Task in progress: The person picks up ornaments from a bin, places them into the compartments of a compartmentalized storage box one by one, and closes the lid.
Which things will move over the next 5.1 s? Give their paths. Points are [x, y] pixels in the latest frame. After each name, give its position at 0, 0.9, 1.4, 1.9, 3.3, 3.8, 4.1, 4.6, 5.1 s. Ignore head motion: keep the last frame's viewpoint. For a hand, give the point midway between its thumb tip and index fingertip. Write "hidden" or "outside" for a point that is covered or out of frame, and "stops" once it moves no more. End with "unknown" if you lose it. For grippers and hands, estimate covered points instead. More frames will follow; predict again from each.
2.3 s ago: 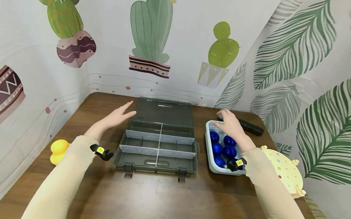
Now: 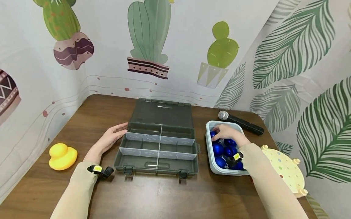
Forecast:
shiny blue ball ornament: [214, 136] [216, 130] [216, 119] [198, 108] [150, 119] [146, 124] [146, 125] [146, 127] [145, 129]
right hand: [214, 136] [216, 129] [216, 118] [198, 106] [149, 118] [145, 123] [144, 125] [144, 126] [144, 128]

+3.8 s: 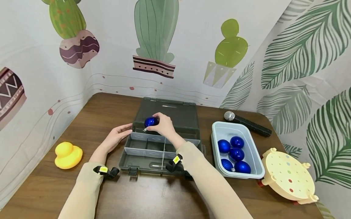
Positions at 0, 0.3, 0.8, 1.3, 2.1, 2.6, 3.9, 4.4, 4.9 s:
shiny blue ball ornament: [151, 123] [151, 125] [151, 127] [150, 129] stops
right hand: [150, 123] [149, 125] [149, 126] [149, 128] [149, 128] [151, 125] [200, 111] [218, 121] [228, 130]

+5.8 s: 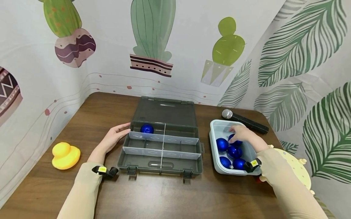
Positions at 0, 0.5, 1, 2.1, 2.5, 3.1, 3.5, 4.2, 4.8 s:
shiny blue ball ornament: [235, 139] [234, 139] [234, 138] [233, 130] [226, 122] [205, 114] [190, 118] [183, 126] [181, 128]
right hand: [230, 137] [231, 138] [232, 138] [231, 130] [224, 121] [203, 112] [188, 117] [181, 124] [180, 127]

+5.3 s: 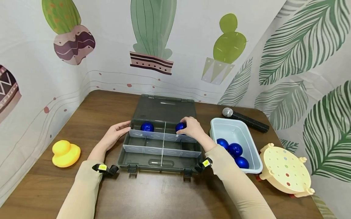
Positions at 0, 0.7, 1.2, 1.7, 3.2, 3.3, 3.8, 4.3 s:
right hand: [179, 127] [179, 127] [180, 127] [184, 125] [219, 132] [219, 134] [220, 142] [220, 145]

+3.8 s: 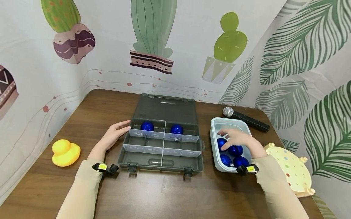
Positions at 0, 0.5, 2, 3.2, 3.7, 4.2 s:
matte blue ball ornament: [222, 144] [222, 144] [222, 129] [170, 118] [144, 125] [134, 133]
right hand: [220, 142] [220, 145] [220, 128] [168, 118] [141, 124] [131, 133]

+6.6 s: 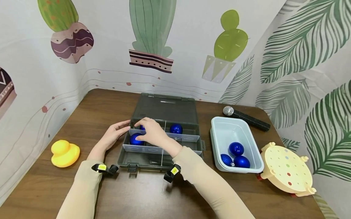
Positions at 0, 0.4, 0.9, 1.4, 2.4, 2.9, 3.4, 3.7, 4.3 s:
shiny blue ball ornament: [236, 149] [236, 149] [236, 149] [236, 149] [236, 149] [236, 149] [236, 148] [236, 148] [234, 142]
right hand: [135, 132] [152, 122] [186, 115] [212, 120] [230, 139] [232, 145] [232, 150] [233, 150] [231, 143]

